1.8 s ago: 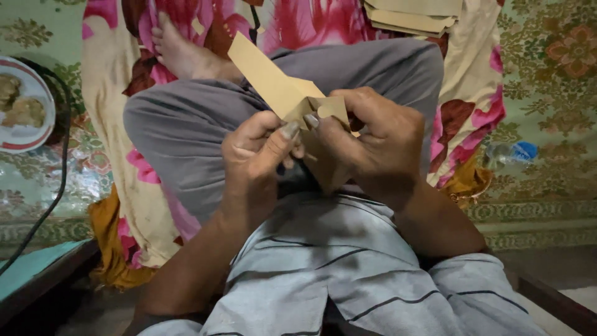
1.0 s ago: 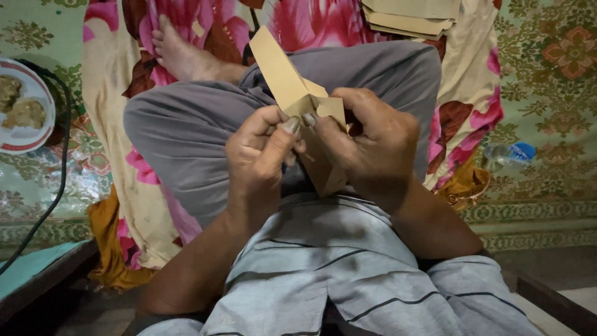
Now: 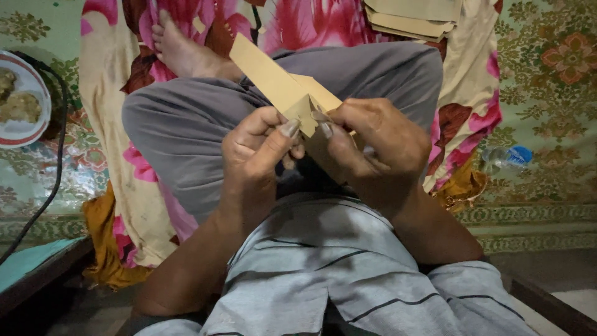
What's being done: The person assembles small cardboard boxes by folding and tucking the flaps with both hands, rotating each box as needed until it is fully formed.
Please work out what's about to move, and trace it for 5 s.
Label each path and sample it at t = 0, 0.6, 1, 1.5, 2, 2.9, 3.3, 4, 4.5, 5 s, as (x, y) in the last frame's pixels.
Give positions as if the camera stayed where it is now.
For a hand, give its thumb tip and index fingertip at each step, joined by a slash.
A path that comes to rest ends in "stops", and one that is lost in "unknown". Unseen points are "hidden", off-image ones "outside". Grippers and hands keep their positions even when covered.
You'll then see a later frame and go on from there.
left hand: (290, 131)/(296, 122) (294, 132)/(301, 129) (295, 130)/(303, 127) (302, 128)/(309, 129) (304, 129)/(311, 130) (305, 127)/(311, 124) (300, 124)/(303, 124) (303, 129)/(309, 122) (303, 124)/(313, 124) (308, 124)/(317, 114)
right hand: (332, 134)/(332, 117) (333, 129)/(329, 116) (330, 123)/(329, 114) (335, 122)/(336, 114) (333, 114)/(336, 105) (330, 112)/(333, 99) (329, 124)/(323, 102) (333, 119)/(330, 105) (332, 120)/(328, 106) (325, 120)/(323, 103)

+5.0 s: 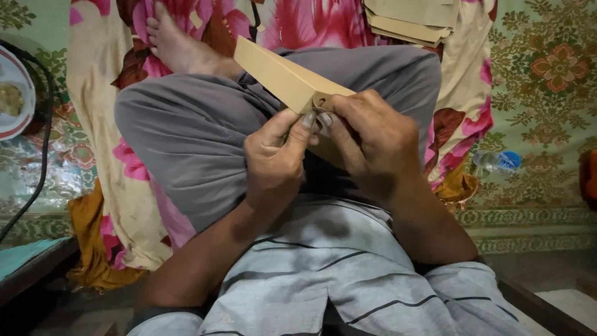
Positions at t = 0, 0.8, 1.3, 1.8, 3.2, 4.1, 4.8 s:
tan cardboard box: (306, 98) (303, 93) (302, 93) (302, 94) (303, 94) (301, 91) (317, 81)
left hand: (311, 123)/(320, 113) (300, 120)/(310, 118) (300, 121)/(311, 110) (302, 125)/(316, 114) (298, 124)/(309, 105) (296, 124)/(314, 121) (314, 120)/(325, 101)
right hand: (329, 119)/(327, 102) (315, 127)/(334, 99) (314, 118)/(319, 100) (311, 113)/(317, 96) (315, 117)/(319, 107) (306, 123)/(321, 99) (378, 69)/(386, 51)

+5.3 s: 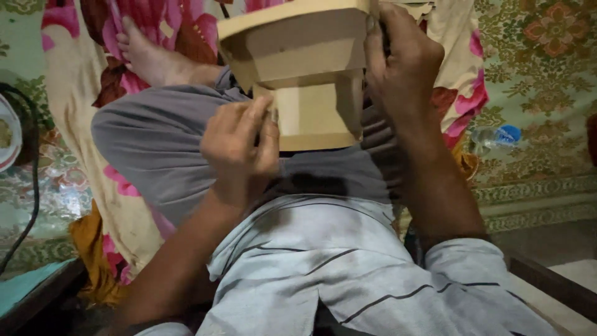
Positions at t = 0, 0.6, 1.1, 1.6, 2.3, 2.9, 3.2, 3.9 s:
tan cardboard box: (303, 77) (302, 85) (277, 80) (258, 77) (270, 106) (268, 101) (270, 98) (269, 96)
left hand: (269, 121)/(267, 94) (255, 73)/(221, 20) (234, 75)/(193, 23) (183, 78)/(163, 42) (189, 94)/(194, 73) (188, 94)/(195, 72) (188, 93)/(187, 71) (183, 94)/(184, 73)
right hand: (373, 27)/(372, 7) (309, 32)/(303, 9) (256, 38)/(237, 21) (194, 43)/(178, 31) (221, 103)/(219, 113) (211, 81)/(204, 61) (207, 77)/(205, 69) (206, 74)/(197, 58)

